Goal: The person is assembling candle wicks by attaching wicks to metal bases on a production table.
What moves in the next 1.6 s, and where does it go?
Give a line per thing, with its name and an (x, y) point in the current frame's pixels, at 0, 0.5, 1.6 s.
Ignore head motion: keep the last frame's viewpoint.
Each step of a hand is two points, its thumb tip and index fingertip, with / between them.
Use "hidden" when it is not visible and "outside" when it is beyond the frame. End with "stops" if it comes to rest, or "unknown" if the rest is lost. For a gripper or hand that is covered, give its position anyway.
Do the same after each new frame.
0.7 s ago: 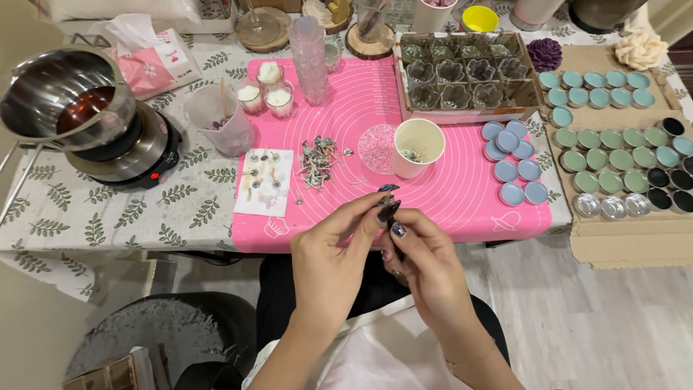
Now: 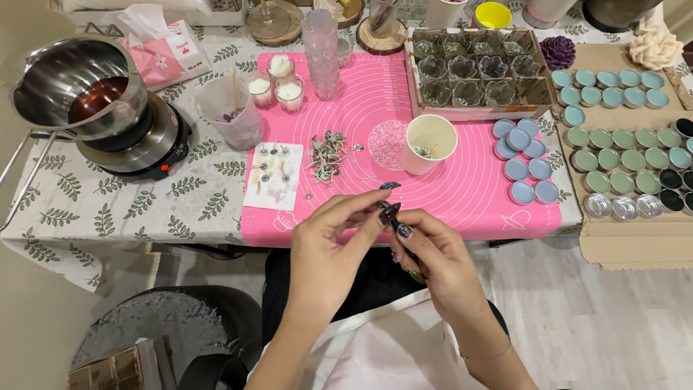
small black pliers: (406, 245) (414, 231) (409, 229)
left hand: (384, 216)/(384, 189) (357, 209)/(376, 198) (357, 210)/(373, 196)
right hand: (407, 230)/(390, 225) (413, 237)/(408, 221) (409, 231)/(408, 217)

